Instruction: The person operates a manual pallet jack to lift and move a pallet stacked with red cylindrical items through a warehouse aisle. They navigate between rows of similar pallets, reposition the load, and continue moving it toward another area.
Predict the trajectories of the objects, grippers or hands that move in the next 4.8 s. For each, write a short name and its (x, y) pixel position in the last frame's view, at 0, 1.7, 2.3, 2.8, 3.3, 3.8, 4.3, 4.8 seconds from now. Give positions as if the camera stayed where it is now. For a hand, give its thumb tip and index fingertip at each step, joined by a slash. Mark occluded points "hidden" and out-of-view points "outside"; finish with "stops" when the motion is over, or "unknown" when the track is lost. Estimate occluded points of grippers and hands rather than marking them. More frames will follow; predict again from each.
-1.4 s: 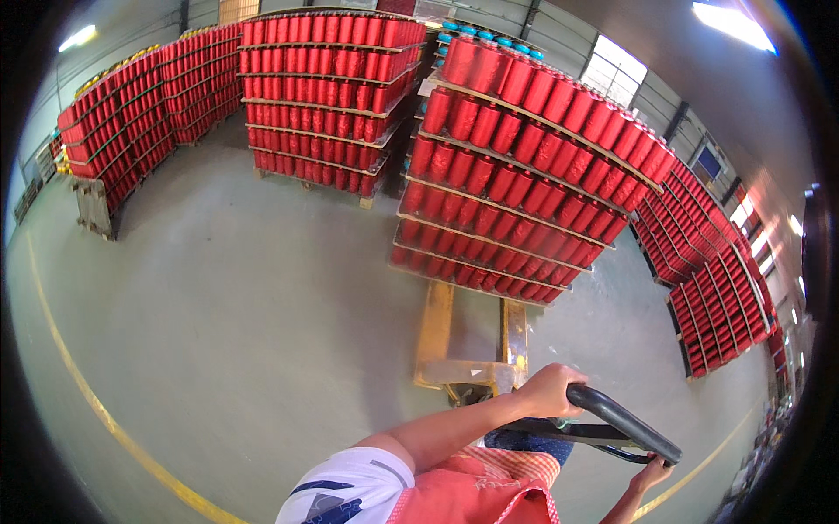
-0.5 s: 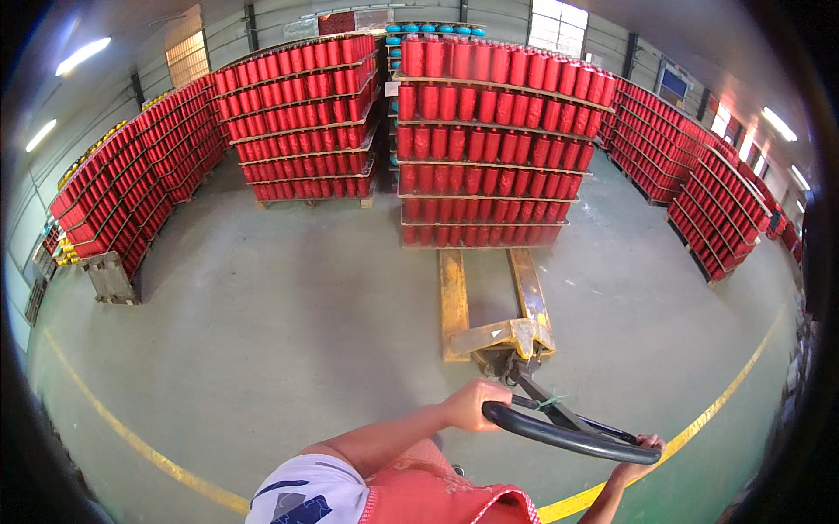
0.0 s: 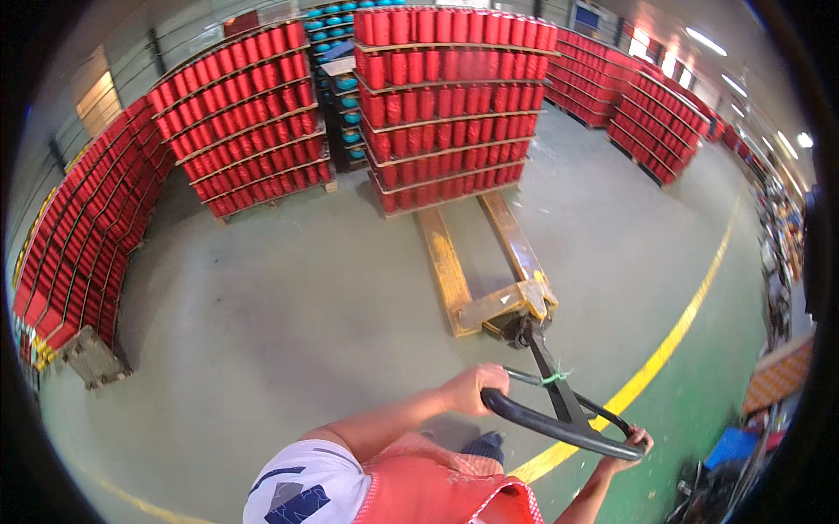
yellow manual pallet jack: (509, 307) (137, 432) (109, 414) (93, 427) (80, 420) (98, 438) (136, 502) outside
left hand: (502, 405)/(498, 396) (126, 445)/(124, 439) (95, 429)/(93, 425) (77, 423)/(74, 418) (69, 420)/(66, 415) (91, 466)/(88, 460) unknown
right hand: (643, 431)/(640, 433) outside (125, 508)/(128, 510) unknown

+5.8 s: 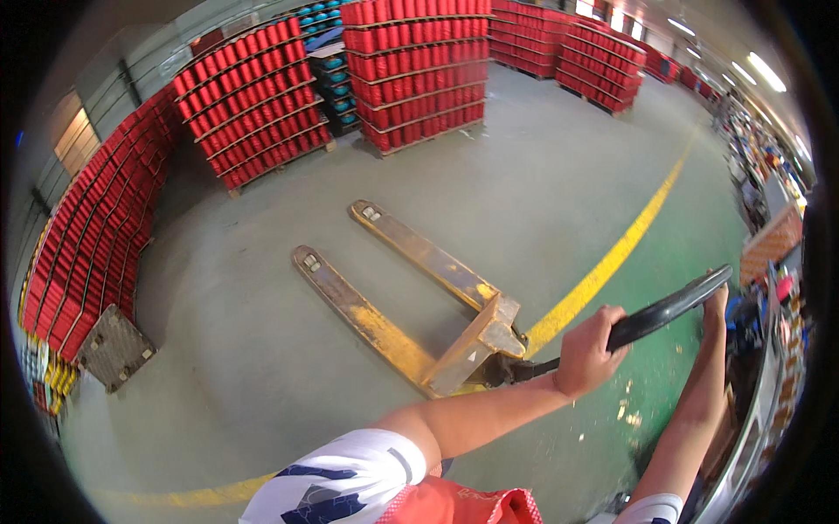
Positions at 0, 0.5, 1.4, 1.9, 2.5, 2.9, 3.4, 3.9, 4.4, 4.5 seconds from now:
yellow manual pallet jack: (477, 345) (570, 163) (324, 131) (271, 117) (248, 117) (248, 108) (252, 93) (251, 87) (255, 92) (254, 95)
pallet stacked with red cylinders: (253, 105) (253, 105) (253, 105) (253, 105) (253, 105) (253, 105) (253, 105) (253, 105) (253, 105) (246, 74)
left hand: (626, 337)/(621, 313) (670, 128)/(648, 117) (278, 114)/(269, 116) (207, 134)/(205, 133) (227, 108)/(225, 107) (228, 103)/(227, 103) (222, 98)/(221, 98) (238, 81)/(236, 79) (236, 79)/(234, 77) (233, 92)/(231, 89)
right hand: (712, 272)/(708, 270) (578, 66)/(573, 67) (364, 64)/(367, 62) (300, 78)/(301, 78) (294, 65)/(294, 69) (287, 65)/(288, 68) (276, 69)/(278, 70) (276, 68)/(277, 68) (274, 66)/(274, 69) (280, 75)/(279, 81)

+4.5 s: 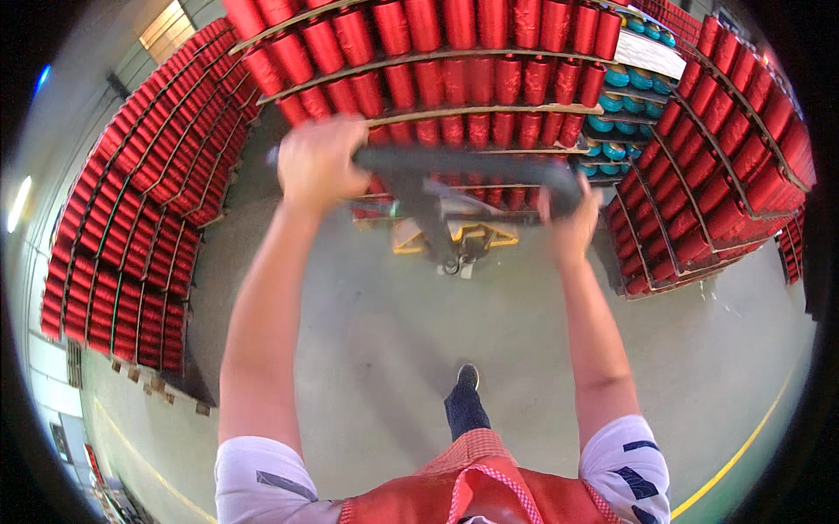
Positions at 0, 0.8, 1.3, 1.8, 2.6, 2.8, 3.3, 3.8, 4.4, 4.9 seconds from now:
yellow manual pallet jack: (455, 233) (467, 268) (511, 263) (464, 241) (457, 253) (456, 240) (487, 297) (456, 238) (493, 284) (460, 240)
pallet stacked with red cylinders: (433, 92) (443, 96) (446, 77) (438, 79) (440, 86) (436, 84) (446, 76) (440, 85) (454, 68) (434, 91)
left hand: (361, 160)/(356, 145) (445, 474)/(440, 464) (454, 456)/(439, 440) (457, 489)/(453, 483) (449, 492)/(442, 484) (449, 485)/(446, 480) (428, 414)/(416, 388) (449, 484)/(446, 479) (434, 430)/(419, 411) (451, 489)/(442, 483)
right hand: (574, 189)/(554, 190) (535, 473)/(537, 457) (556, 430)/(555, 410) (519, 483)/(518, 474) (516, 487)/(519, 474) (505, 483)/(506, 475) (544, 405)/(552, 387) (502, 484)/(503, 477) (542, 425)/(552, 404) (501, 486)/(504, 479)

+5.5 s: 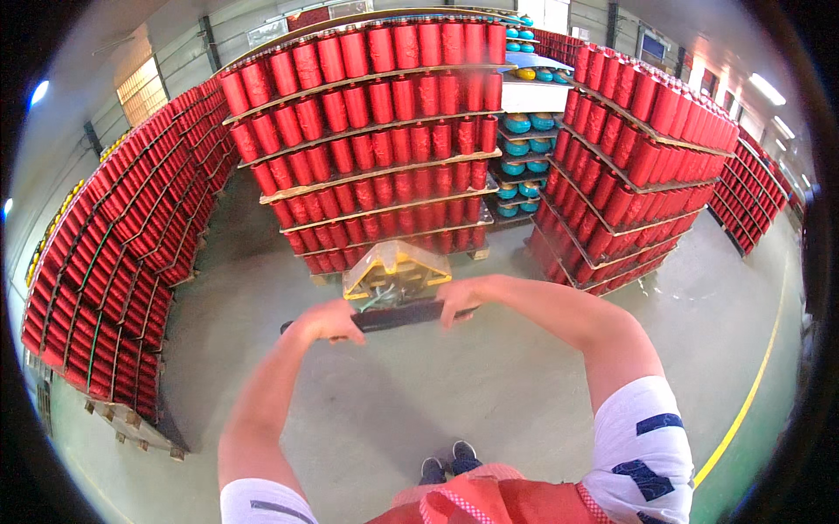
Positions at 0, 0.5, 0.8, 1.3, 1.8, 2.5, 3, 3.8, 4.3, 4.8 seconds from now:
yellow manual pallet jack: (396, 269) (406, 265) (402, 267) (405, 258) (409, 270) (397, 274) (347, 304) (309, 361) (410, 376) (428, 376)
pallet stacked with red cylinders: (375, 144) (389, 155) (379, 158) (385, 168) (387, 161) (378, 165) (330, 170) (275, 230) (383, 214) (419, 213)
left hand: (361, 350)/(348, 345) (419, 479)/(409, 477) (413, 483)/(408, 479) (377, 418)/(367, 406) (415, 489)/(410, 486) (401, 484)/(390, 475) (389, 488)/(385, 480) (305, 487)/(302, 475) (333, 494)/(325, 479) (333, 497)/(325, 482)
right hand: (445, 338)/(453, 331) (465, 476)/(468, 472) (470, 474)/(470, 470) (460, 405)/(466, 395) (466, 483)/(466, 479) (470, 470)/(469, 460) (462, 480)/(462, 471) (372, 505)/(380, 498) (405, 508)/(408, 500) (407, 504)/(410, 498)

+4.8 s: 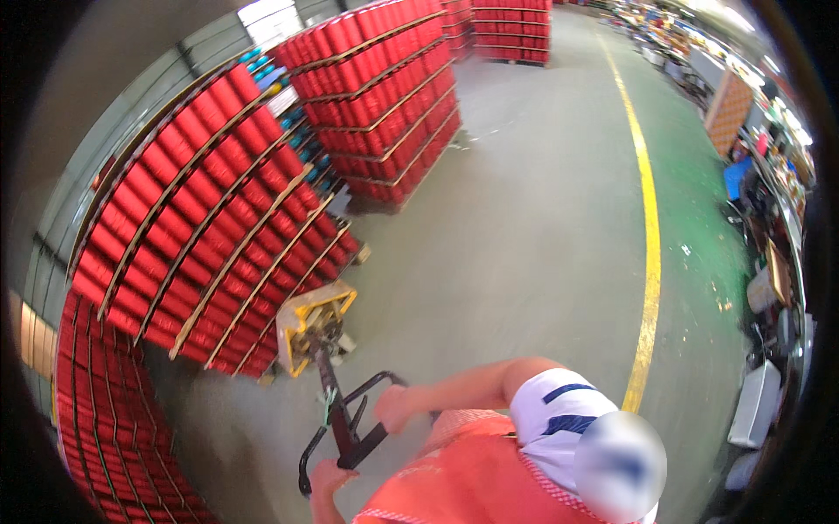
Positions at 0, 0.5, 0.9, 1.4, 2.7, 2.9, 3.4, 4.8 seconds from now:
yellow manual pallet jack: (313, 324) (317, 299) (335, 264) (327, 263) (326, 221) (324, 220) (318, 206) (343, 180)
pallet stacked with red cylinders: (216, 229) (230, 205) (247, 174) (236, 170) (234, 149) (233, 148) (244, 145) (259, 129)
left hand: (357, 476)/(345, 472) (351, 465)/(339, 462) (376, 442)/(364, 445) (386, 445)/(374, 448) (430, 352)/(417, 370) (434, 347)/(421, 365) (428, 306)/(413, 326) (462, 226)/(457, 245)
right hand: (401, 428)/(401, 423) (394, 409)/(393, 406) (427, 372)/(424, 372) (431, 358)/(430, 357) (438, 255)/(435, 261) (440, 249)/(436, 256) (420, 213)/(419, 220) (442, 170)/(437, 178)

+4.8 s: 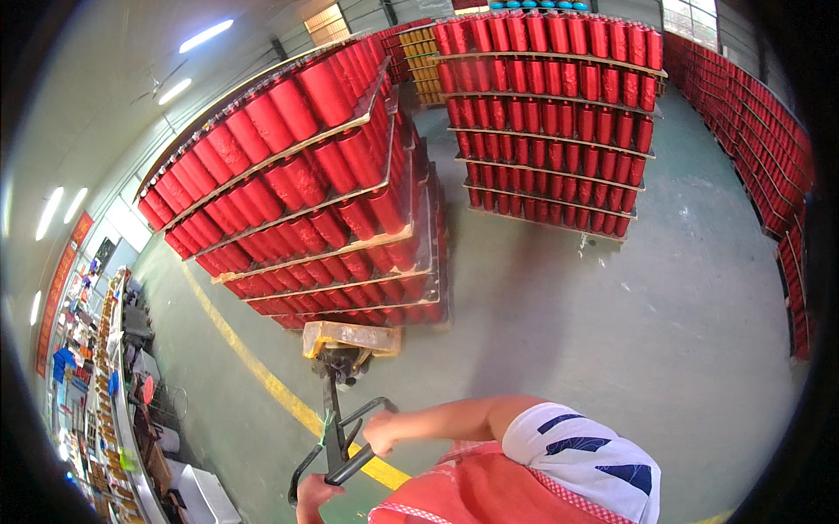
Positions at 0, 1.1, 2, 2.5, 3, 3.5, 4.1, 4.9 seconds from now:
yellow manual pallet jack: (349, 343) (390, 315) (349, 434) (377, 449) (319, 463) (322, 475) (297, 469) (332, 448)
pallet stacked with red cylinders: (308, 203) (339, 170) (274, 323) (297, 342) (228, 358) (234, 379) (228, 391) (202, 319)
left hand: (343, 489)/(334, 487) (391, 473)/(376, 475) outside outside outside outside outside outside
right hand: (393, 450)/(391, 444) (442, 413)/(438, 409) (427, 503)/(425, 496) outside/(411, 517) outside/(415, 522) outside outside outside

